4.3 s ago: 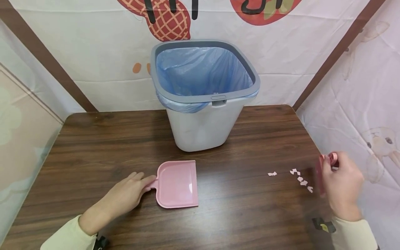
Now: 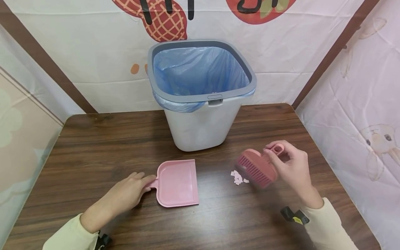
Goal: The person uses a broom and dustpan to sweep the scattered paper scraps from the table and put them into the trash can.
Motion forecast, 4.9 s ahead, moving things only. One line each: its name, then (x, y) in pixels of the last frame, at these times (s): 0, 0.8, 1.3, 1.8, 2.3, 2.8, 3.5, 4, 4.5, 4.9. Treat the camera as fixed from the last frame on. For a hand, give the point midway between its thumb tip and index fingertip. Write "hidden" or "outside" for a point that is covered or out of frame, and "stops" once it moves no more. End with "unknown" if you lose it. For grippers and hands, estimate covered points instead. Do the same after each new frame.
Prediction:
small pink hand broom: (258, 166) (251, 168) (237, 174) (225, 172) (212, 169) (202, 172) (203, 166) (215, 166) (235, 167) (249, 167)
pale pink paper scraps: (238, 178) (238, 178) (233, 178) (221, 178) (211, 180) (193, 180) (187, 180) stops
right hand: (257, 150) (240, 160) (223, 157) (210, 156) (198, 158) (191, 157) (198, 151) (208, 150) (230, 150) (246, 149)

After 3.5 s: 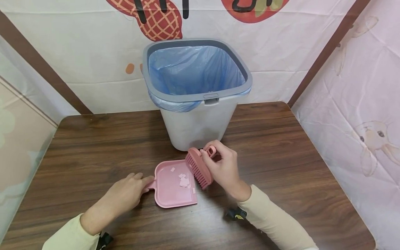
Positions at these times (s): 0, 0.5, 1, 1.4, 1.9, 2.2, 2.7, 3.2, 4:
pink dustpan: (174, 184) (174, 184) (174, 183) (174, 184) (174, 184) (174, 183) (170, 182) (158, 180) (134, 157)
small pink hand broom: (200, 166) (212, 166) (232, 166) (246, 166) (251, 167) stops
pale pink paper scraps: (184, 180) (184, 180) (184, 180) (184, 180) (184, 180) (184, 180) (181, 180) (171, 177) (148, 152)
left hand: (143, 184) (143, 184) (143, 184) (143, 184) (143, 184) (143, 185) (138, 186) (126, 185) (98, 165)
right hand: (195, 151) (205, 150) (227, 149) (243, 148) (248, 149) stops

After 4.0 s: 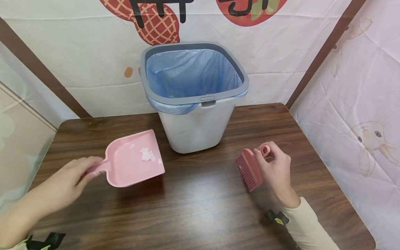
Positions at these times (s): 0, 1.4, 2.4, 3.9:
pink dustpan: (132, 160) (86, 89) (124, 47) (160, 37)
pale pink paper scraps: (147, 155) (106, 85) (144, 48) hidden
left hand: (97, 168) (39, 97) (72, 51) (111, 12)

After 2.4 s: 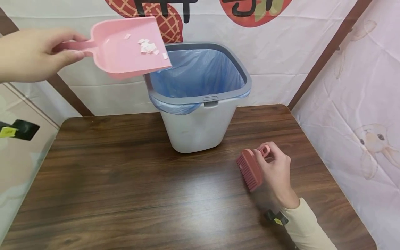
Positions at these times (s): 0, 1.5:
pink dustpan: (128, 47) (164, 37)
left hand: (77, 50) (116, 12)

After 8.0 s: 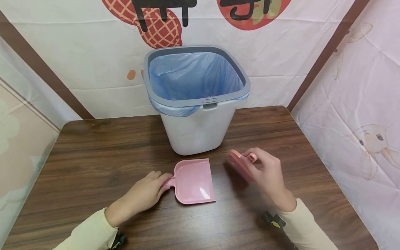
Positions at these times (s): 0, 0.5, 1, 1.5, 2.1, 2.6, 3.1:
small pink hand broom: (241, 165) (210, 175) (203, 176) (202, 180) stops
right hand: (235, 156) (204, 186) (198, 190) (201, 204) (203, 217) (202, 220) unknown

